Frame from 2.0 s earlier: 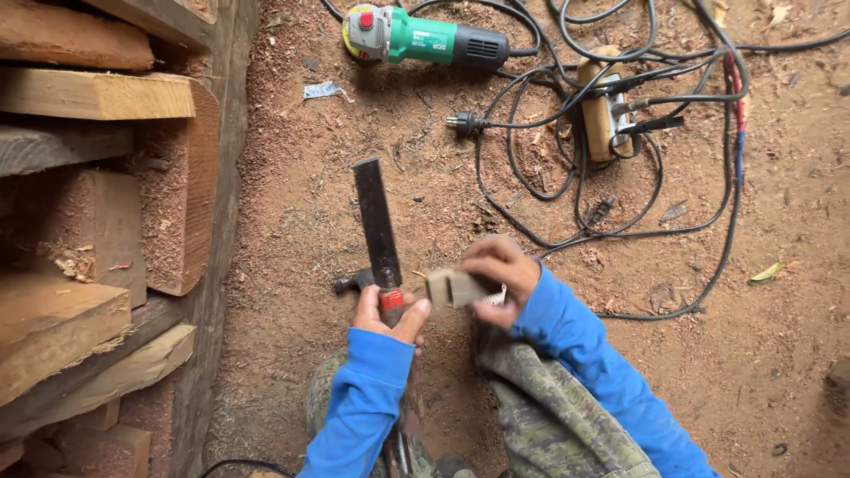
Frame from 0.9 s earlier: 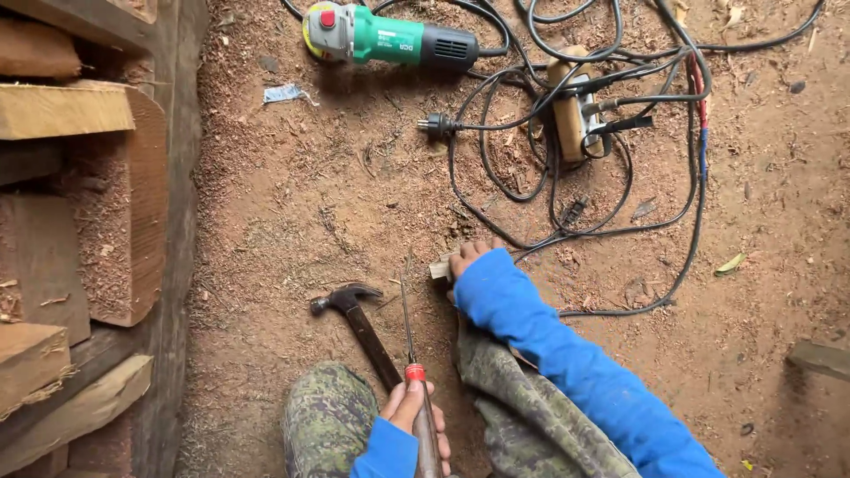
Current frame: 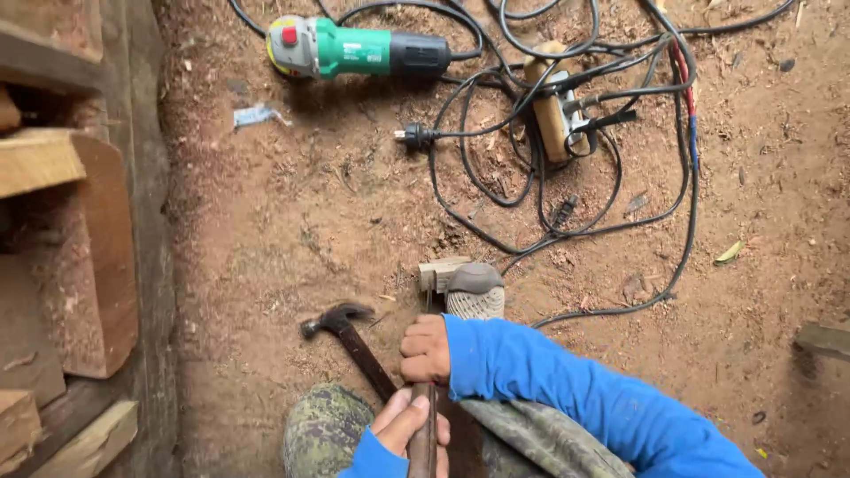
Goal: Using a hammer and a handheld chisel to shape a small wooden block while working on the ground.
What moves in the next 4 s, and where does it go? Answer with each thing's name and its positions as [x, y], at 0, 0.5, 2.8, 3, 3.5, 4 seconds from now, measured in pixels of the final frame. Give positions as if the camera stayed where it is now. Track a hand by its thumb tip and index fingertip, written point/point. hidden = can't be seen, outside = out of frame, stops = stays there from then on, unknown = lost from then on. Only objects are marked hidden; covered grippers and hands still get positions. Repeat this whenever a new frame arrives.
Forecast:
chisel with wooden handle and red collar: [425, 372] [423, 369] hidden hidden hidden [303, 445]
small notched wooden block: [442, 274] [442, 274] [411, 297] [414, 290] [419, 286] [428, 285]
left hand: [418, 398]/[428, 397] [434, 443]/[420, 391] unknown
right hand: [425, 387]/[423, 374] [420, 386]/[425, 368] [430, 298]/[421, 272] [430, 286]/[418, 271] [422, 291]/[417, 266] [441, 268]/[416, 280]

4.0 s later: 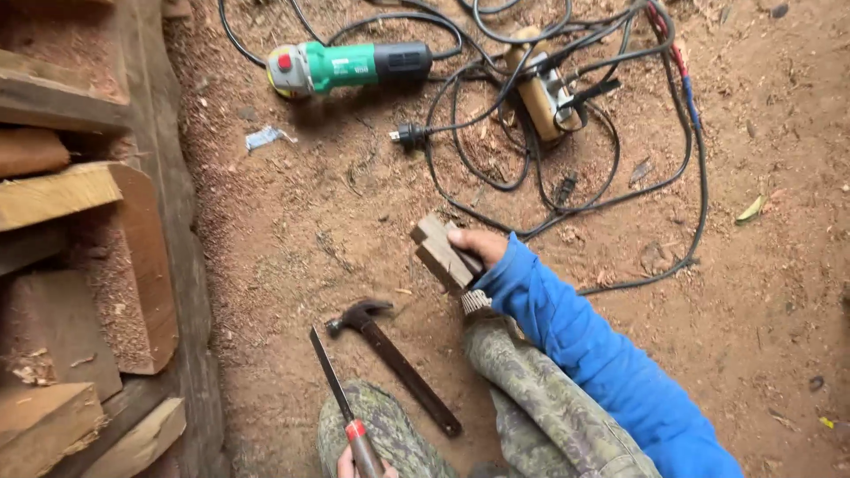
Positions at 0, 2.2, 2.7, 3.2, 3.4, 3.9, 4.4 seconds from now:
chisel with wooden handle and red collar: [355, 426] hidden hidden [353, 409] [361, 394] [415, 259] [469, 240]
claw hammer with dark wooden handle: [386, 352] [386, 352] [386, 352] [386, 352] [386, 352] [370, 340] [364, 341]
right hand: [455, 236]/[435, 252] [453, 263]/[456, 227] [455, 263]/[456, 226] [450, 286]/[450, 228] [398, 376]/[358, 397] [397, 288]/[393, 252] [424, 280]/[442, 248]

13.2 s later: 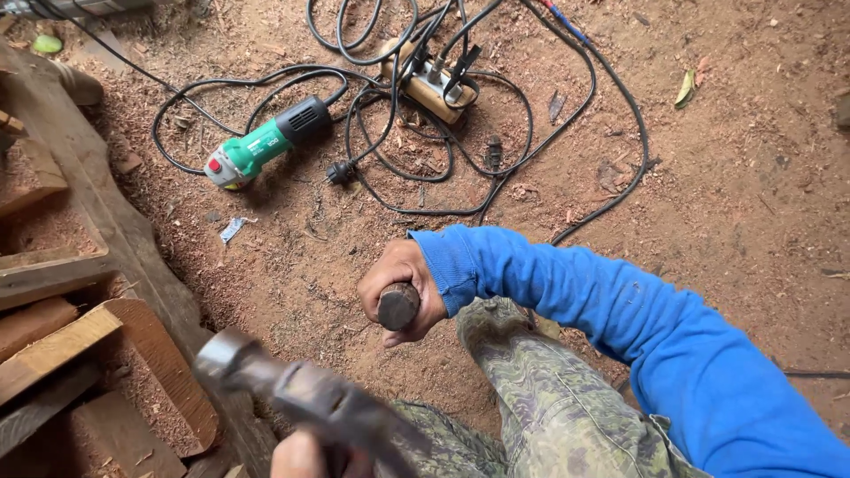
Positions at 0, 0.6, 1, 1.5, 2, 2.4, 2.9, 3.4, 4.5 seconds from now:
chisel with wooden handle and red collar: [398, 305] [407, 303] hidden hidden hidden hidden [390, 269] hidden [404, 311]
claw hammer with dark wooden handle: [323, 428] [325, 434] [389, 348] [388, 397] [408, 408] [392, 427] outside [361, 426] outside
left hand: [372, 437]/[362, 404] [380, 407]/[352, 369] [398, 394]/[376, 355] [402, 425]/[383, 408] [414, 443]/[394, 408] [401, 465]/[372, 432] outside [390, 470]/[354, 446] outside
right hand: [396, 354]/[392, 326] [407, 347]/[395, 322] [400, 331]/[399, 310] [383, 334]/[390, 315] [393, 302]/[394, 288] [380, 291]/[370, 287] [370, 304]/[364, 290] [366, 327]/[374, 312] [391, 333]/[384, 317]

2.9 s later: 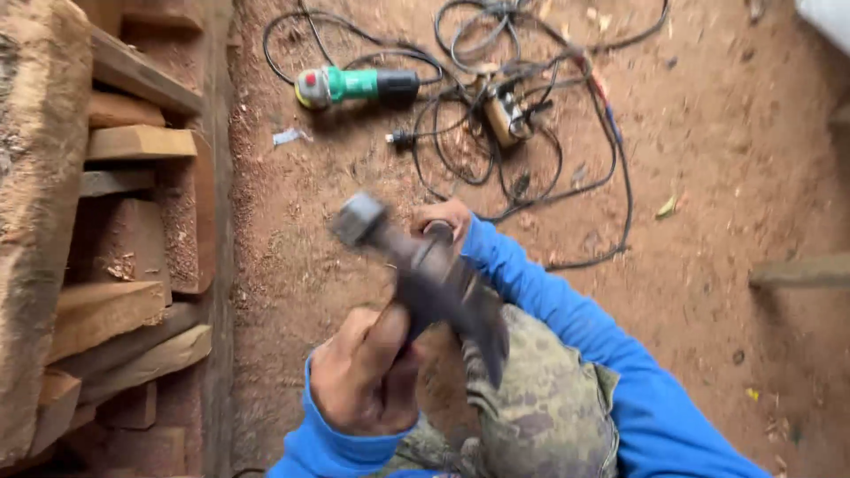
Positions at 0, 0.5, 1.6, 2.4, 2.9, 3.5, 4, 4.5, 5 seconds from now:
chisel with wooden handle and red collar: [438, 234] hidden [441, 261] [434, 248] [429, 240] hidden hidden hidden [418, 266]
claw hammer with dark wooden handle: [414, 305] [414, 288] [411, 329] [416, 309] [368, 330] [414, 275] [404, 250] [385, 301] [318, 394]
left hand: [416, 340]/[409, 298] [412, 334]/[409, 294] [413, 355]/[412, 321] [408, 353]/[409, 323] [372, 361]/[347, 320] [403, 314]/[398, 267] [404, 304]/[390, 245] [390, 325]/[373, 305] [376, 384]/[353, 358]
right hand: [412, 250]/[409, 240] [400, 265]/[411, 257] [422, 273]/[424, 259] [419, 287]/[421, 271] [403, 258]/[416, 249] [407, 259]/[411, 253] [412, 239]/[407, 224] [406, 273]/[406, 263] [399, 273]/[401, 261]

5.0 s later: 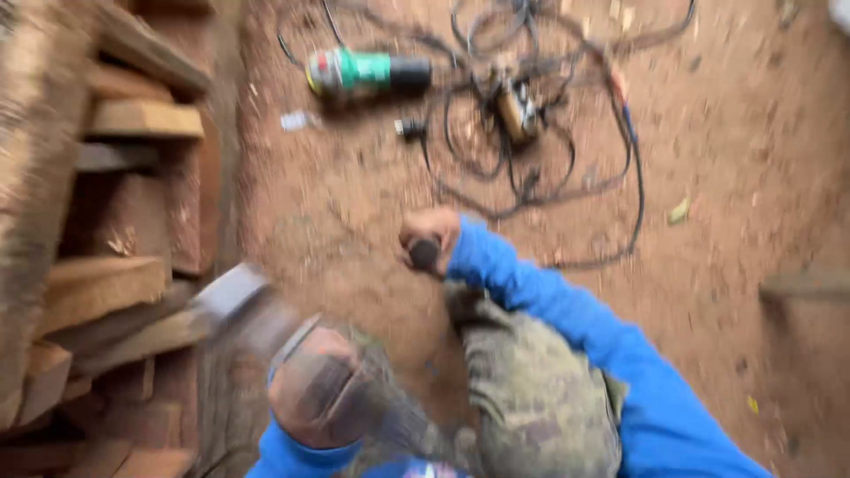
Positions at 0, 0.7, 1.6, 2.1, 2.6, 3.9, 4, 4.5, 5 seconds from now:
chisel with wooden handle and red collar: [424, 250] [480, 228] [425, 294] [424, 293] [450, 264] hidden hidden hidden hidden
claw hammer with dark wooden handle: [319, 372] [340, 397] [346, 379] [349, 376] [351, 373] [429, 300] [419, 339] [415, 290] [425, 297]
left hand: [379, 366]/[356, 338] [346, 404]/[354, 426] [371, 401]/[355, 383] unknown
right hand: [404, 255]/[407, 243] [440, 225]/[454, 228] [426, 310]/[418, 292] [424, 326]/[407, 310] [422, 269]/[434, 263] [437, 283]/[446, 270] [426, 278]/[438, 262] [410, 252]/[424, 245] [404, 241]/[419, 234]

